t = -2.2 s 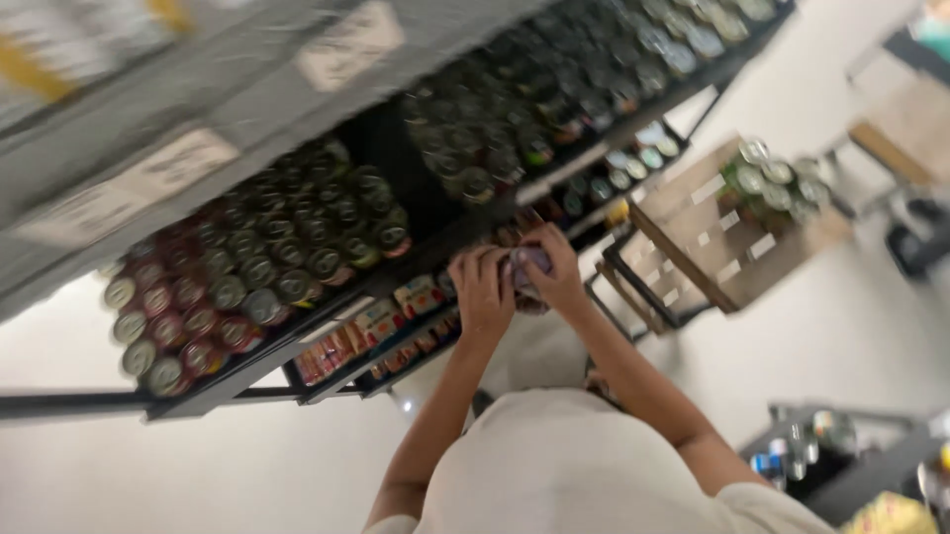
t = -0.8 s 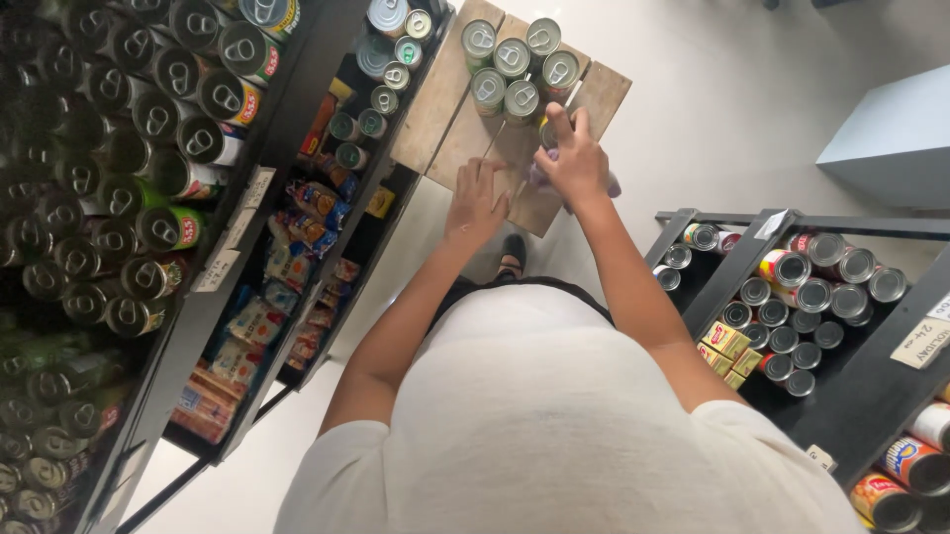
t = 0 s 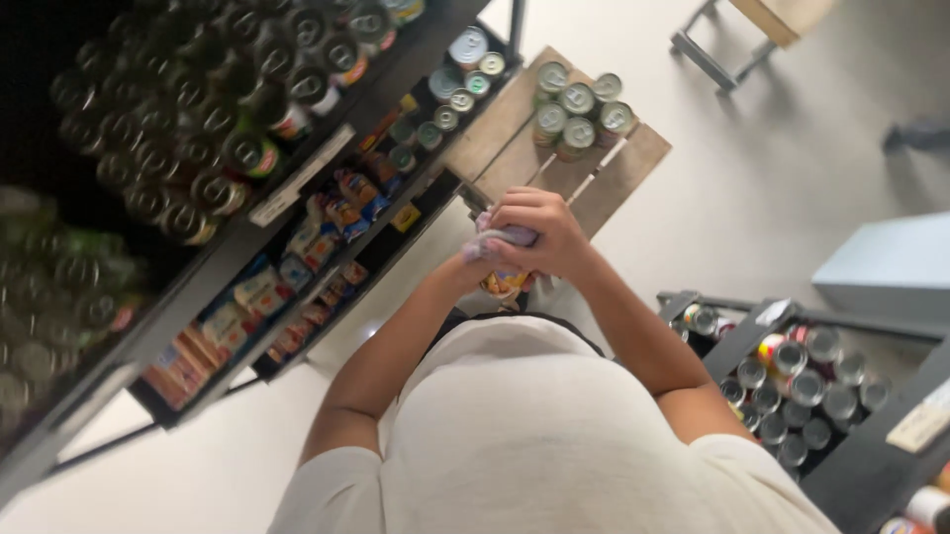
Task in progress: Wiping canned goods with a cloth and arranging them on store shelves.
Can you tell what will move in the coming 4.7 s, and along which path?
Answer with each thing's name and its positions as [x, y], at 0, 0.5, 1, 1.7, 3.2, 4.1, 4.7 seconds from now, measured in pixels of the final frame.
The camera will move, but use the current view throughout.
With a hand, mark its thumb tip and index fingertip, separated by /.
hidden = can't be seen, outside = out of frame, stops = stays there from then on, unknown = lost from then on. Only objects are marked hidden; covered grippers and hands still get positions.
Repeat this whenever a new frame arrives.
purple cloth: [502, 237] [284, 299] [113, 380] outside [117, 289] [122, 249] [81, 276]
can with orange and purple label: [508, 277] [382, 271] [239, 319] [251, 327] [78, 227] [106, 226] [104, 197]
left hand: [527, 259]/[517, 237] [291, 270]/[345, 251] [146, 357]/[166, 348] [142, 389]/[140, 342] outside outside outside
right hand: [485, 245]/[492, 236] [283, 313]/[274, 278] [113, 401]/[115, 357] outside [15, 270]/outside [35, 232]/outside outside

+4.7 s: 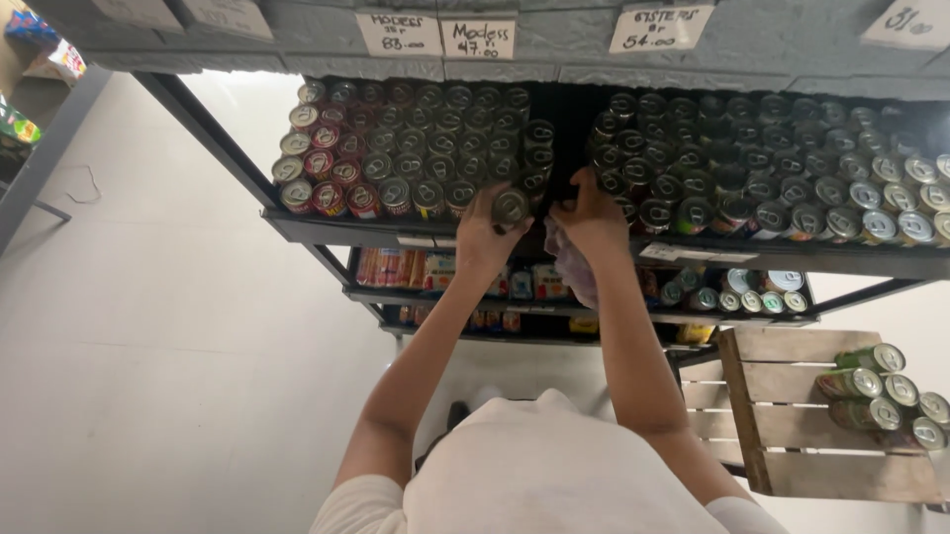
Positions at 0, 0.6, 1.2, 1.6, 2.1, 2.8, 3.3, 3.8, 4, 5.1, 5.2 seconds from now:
purple cloth: [572, 264] [552, 282] [542, 273] [615, 317] outside outside outside outside outside outside outside
can with orange and purple label: [511, 208] [539, 190] [528, 207] [550, 222] [550, 222] hidden hidden hidden hidden hidden hidden
green-label can: [867, 414] [867, 414] [867, 414] [867, 414] [867, 414] [867, 414] outside hidden hidden outside outside
left hand: [531, 220]/[504, 185] [562, 209]/[538, 176] [513, 215]/[529, 192] [593, 299]/[596, 291] outside outside outside outside outside outside outside
right hand: [557, 208]/[576, 188] [541, 233]/[564, 232] [527, 227]/[557, 208] [648, 285]/[644, 289] outside outside outside outside outside outside outside

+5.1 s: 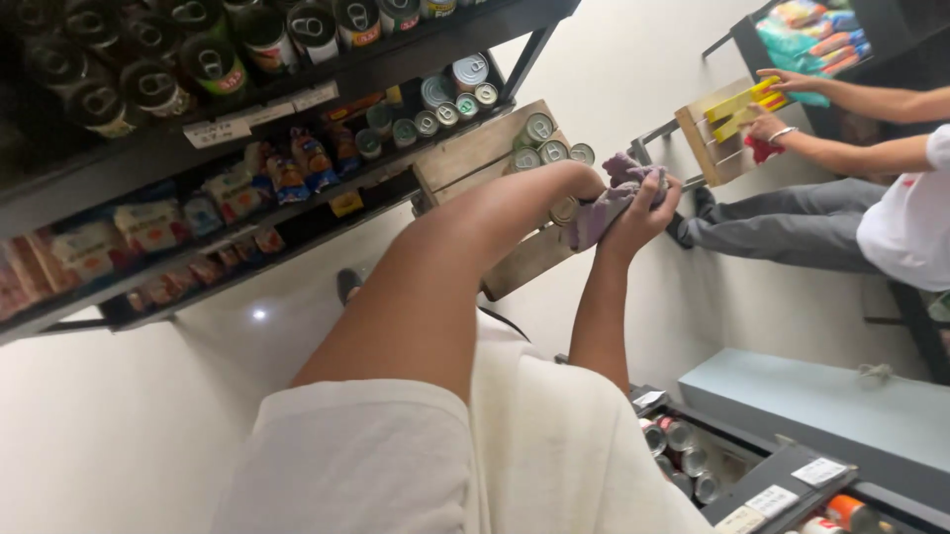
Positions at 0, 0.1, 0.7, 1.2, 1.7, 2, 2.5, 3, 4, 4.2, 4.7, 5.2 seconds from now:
purple cloth: [612, 199] [613, 203] [545, 257] [462, 358] [246, 444] outside outside outside outside outside outside outside
green-label can: [566, 211] [573, 223] hidden hidden [263, 410] [102, 463] outside outside outside outside outside outside
left hand: [609, 167]/[600, 188] [609, 174]/[595, 203] [557, 211]/[539, 204] [452, 272]/[445, 262] [221, 387]/[268, 351] [71, 469]/[130, 417] outside outside outside outside outside outside
right hand: [651, 163]/[643, 168] [646, 164]/[647, 167] [553, 197]/[554, 222] [452, 288]/[453, 291] [323, 332]/[318, 340] outside outside outside outside outside outside outside

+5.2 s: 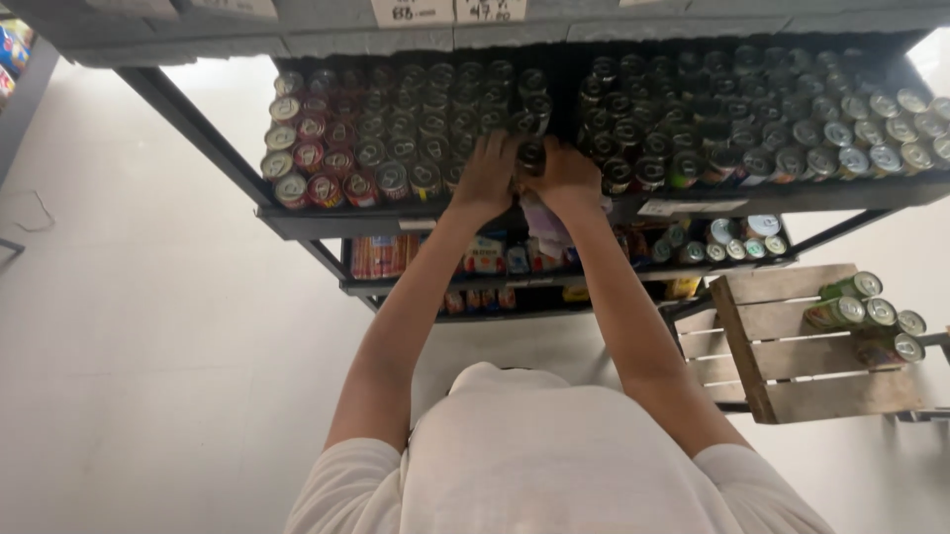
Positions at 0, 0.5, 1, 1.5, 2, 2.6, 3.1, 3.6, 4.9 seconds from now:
purple cloth: [545, 223] [565, 220] [450, 113] [466, 130] [466, 130] [466, 130] [466, 130] [466, 130] [802, 405]
green-label can: [530, 157] [526, 170] [536, 177] hidden hidden hidden hidden hidden hidden
left hand: [501, 178]/[513, 138] [522, 177]/[522, 160] [455, 135]/[439, 100] [594, 173]/[581, 131] [599, 180]/[586, 138] [595, 177]/[566, 121] [578, 200]/[557, 140] [552, 173]/[546, 156] [701, 410]/[703, 363]
right hand: [517, 178]/[548, 146] [538, 163]/[573, 141] [607, 134]/[605, 132] [597, 86]/[608, 56] [562, 88]/[570, 95] [562, 93]/[595, 87] [566, 107]/[591, 110] [557, 138]/[580, 142] [760, 401]/[772, 388]

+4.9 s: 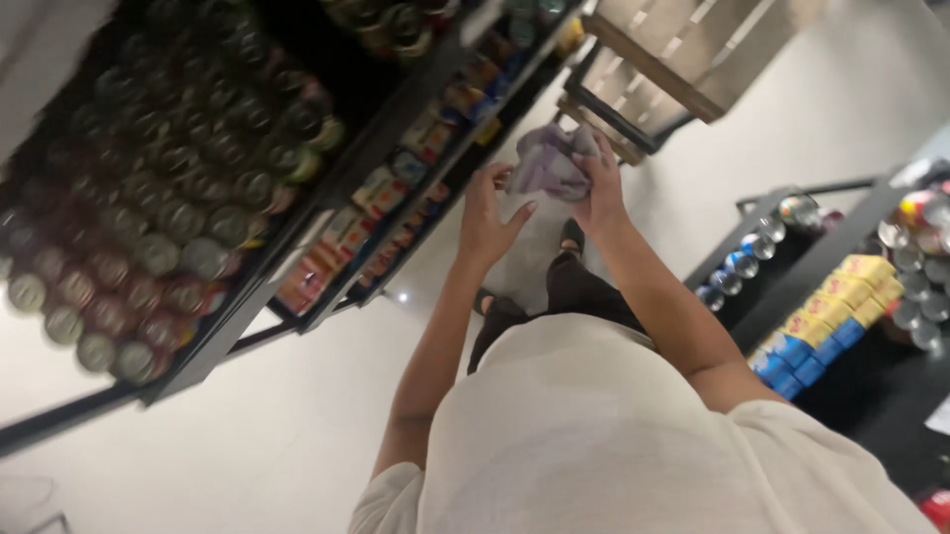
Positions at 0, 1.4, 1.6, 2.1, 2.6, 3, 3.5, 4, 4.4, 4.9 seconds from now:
purple cloth: [551, 162] [730, 214] [781, 202] [727, 240] [690, 243] [712, 243] [778, 209] [762, 189] [787, 188] [941, 184]
green-label sardine can: [792, 121] [792, 121] [792, 121] [792, 121] [792, 121] [792, 121] [792, 121] [765, 117] [763, 152] [913, 243]
left hand: [535, 202]/[509, 164] [741, 187]/[725, 185] [749, 215]/[743, 187] [672, 241]/[685, 228] [642, 243]/[652, 235] [662, 240]/[669, 232] [690, 213]/[699, 194] [695, 173]/[692, 130] [707, 192]/[691, 165] [816, 255]/[816, 262]
right hand: [575, 154]/[579, 134] [686, 239]/[693, 212] [712, 230]/[715, 215] [834, 147]/[827, 141] outside outside/[829, 146] [727, 198]/[721, 178] [701, 231]/[710, 191] [723, 235]/[744, 201] [849, 214]/[845, 210]

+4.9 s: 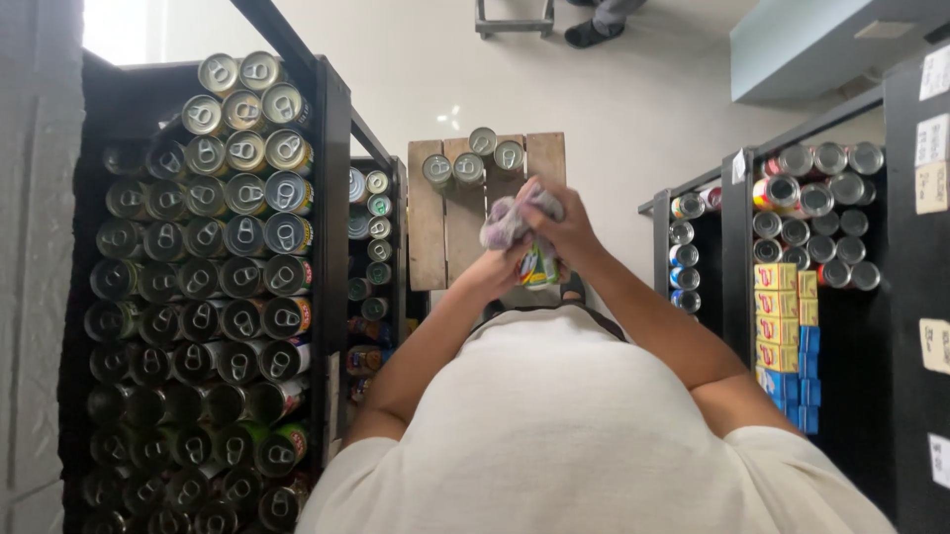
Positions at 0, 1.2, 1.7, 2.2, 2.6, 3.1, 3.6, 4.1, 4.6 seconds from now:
purple cloth: [514, 220] [620, 142] [688, 97] [682, 31] [574, 103] [583, 74] [608, 70] [656, 50] outside
green-label sardine can: [537, 264] [602, 101] [637, 164] [669, 88] [596, 98] [529, 108] [532, 92] [541, 143] hidden
green-label sardine can: [468, 169] [468, 169] [468, 169] [468, 169] [468, 169] [468, 169] [468, 169] [537, 13] [527, 91]
left hand: [532, 236]/[545, 234] [548, 107]/[580, 106] [633, 138]/[616, 132] [647, 42]/[657, 57] [549, 72]/[575, 69] [544, 83]/[506, 83] [553, 105]/[517, 75] [556, 61]/outside [586, 103]/[544, 84]
right hand: [516, 212]/[518, 202] [621, 198]/[603, 139] [706, 76]/[692, 86] outside [569, 135]/[579, 113] [599, 52]/[591, 55] [632, 53]/[621, 58] [692, 31]/[676, 35] outside

